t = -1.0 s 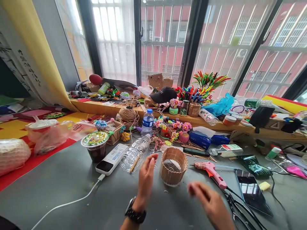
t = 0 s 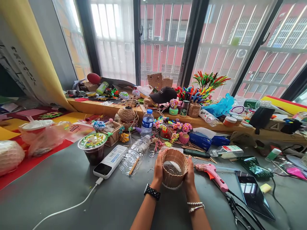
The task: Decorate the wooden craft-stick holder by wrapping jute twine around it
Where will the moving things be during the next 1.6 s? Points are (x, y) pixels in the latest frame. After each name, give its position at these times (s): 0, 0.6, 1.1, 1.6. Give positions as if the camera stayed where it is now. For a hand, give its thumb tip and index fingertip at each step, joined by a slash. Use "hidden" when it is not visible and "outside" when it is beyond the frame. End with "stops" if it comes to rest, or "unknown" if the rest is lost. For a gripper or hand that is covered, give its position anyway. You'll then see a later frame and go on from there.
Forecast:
empty clear plastic bottle: (134, 157) (134, 157) (136, 154) (125, 157)
right hand: (188, 156)/(178, 155) (192, 155)/(180, 153) (195, 157)/(183, 156) (195, 157)/(183, 156)

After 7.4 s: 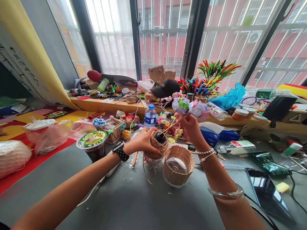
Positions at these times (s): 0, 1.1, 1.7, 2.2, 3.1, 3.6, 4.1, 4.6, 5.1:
wooden craft-stick holder: (178, 166) (178, 166) (178, 166) (178, 166) (178, 166) (178, 166) (178, 166) (184, 167) (185, 162)
bunch of paper flowers on sticks: hidden (200, 102) (163, 96) (103, 75) (116, 91) (123, 100) stops
left hand: (160, 153)/(158, 132) (181, 129)/(176, 129) (172, 112)/(171, 117) (123, 91)/(124, 94) (118, 107)/(114, 108) (125, 111)/(123, 110) (127, 113)/(125, 111) (149, 134)/(146, 130) (157, 175)/(157, 173)

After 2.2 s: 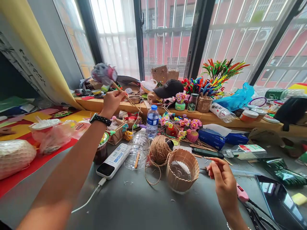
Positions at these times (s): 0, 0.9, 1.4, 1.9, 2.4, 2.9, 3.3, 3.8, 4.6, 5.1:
wooden craft-stick holder: (182, 171) (182, 171) (182, 171) (182, 171) (186, 170) (189, 164) stops
ball of jute twine: (161, 150) (161, 150) (161, 150) (161, 150) (161, 150) (161, 150) (161, 150) (161, 150) (159, 152) (169, 115)
bunch of paper flowers on sticks: (106, 75) (118, 92) (126, 100) stops
left hand: (125, 91)/(126, 95) (120, 107)/(116, 108) (128, 112)/(126, 110) (129, 113)/(127, 112) (151, 136)/(149, 132) (159, 179)/(159, 177) (176, 222)/(178, 226) (157, 186)/(161, 185) (147, 171)/(150, 160) (154, 172)/(152, 157)
right hand: (213, 163)/(211, 160) (209, 166)/(206, 163) (208, 167)/(205, 164) (197, 172)/(194, 165) (192, 178)/(198, 179) (195, 174)/(198, 172) (193, 177)/(197, 165) (170, 184)/(169, 190) (158, 161)/(155, 137) (168, 132)/(172, 102)

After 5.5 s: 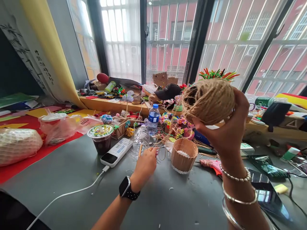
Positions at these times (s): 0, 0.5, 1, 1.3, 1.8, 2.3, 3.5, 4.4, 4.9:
ball of jute twine: (209, 102) (232, 109) (241, 109) (247, 108) (242, 107) (240, 108) (236, 107) stops
left hand: (151, 156)/(156, 148) (156, 144)/(156, 146) (156, 144)/(157, 147) (158, 123)/(158, 125) (164, 115)/(164, 117) unknown
right hand: (195, 119)/(230, 89) (217, 122)/(261, 105) unknown

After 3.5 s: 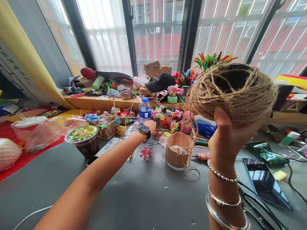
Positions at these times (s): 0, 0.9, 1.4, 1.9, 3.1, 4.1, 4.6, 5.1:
ball of jute twine: (233, 95) (230, 95) (232, 95) (236, 95) (229, 96) (227, 97) (206, 101) (145, 139)
right hand: (213, 115)/(266, 97) (213, 113)/(263, 93) (212, 116)/(264, 95) (213, 119)/(266, 96) (213, 111)/(261, 94) (208, 114)/(257, 93) (205, 116)/(226, 88) (146, 146)/(161, 122)

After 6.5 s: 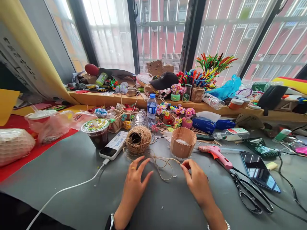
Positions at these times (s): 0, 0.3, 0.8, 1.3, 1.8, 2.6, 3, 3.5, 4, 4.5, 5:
wooden craft-stick holder: (183, 144) (183, 144) (183, 144) (183, 144) (183, 144) (183, 144) (183, 144) (183, 144) (183, 143) (182, 141) (175, 145)
left hand: (149, 169)/(148, 159) (151, 168)/(156, 164) (111, 157)/(109, 155) (150, 167)/(151, 160) (156, 163)/(161, 162) (130, 126)/(134, 131) (135, 149)/(130, 131) (173, 172)/(176, 179) (179, 156)/(181, 143) (185, 140)/(180, 143) (168, 141)/(170, 141)
right hand: (183, 164)/(182, 170) (198, 169)/(197, 172) (219, 170)/(219, 178) (221, 165)/(216, 168) (158, 184)/(159, 180) (257, 164)/(262, 184) (251, 168)/(252, 182) (199, 170)/(200, 183) (210, 169)/(208, 179) (226, 170)/(215, 169) (192, 145)/(189, 141)

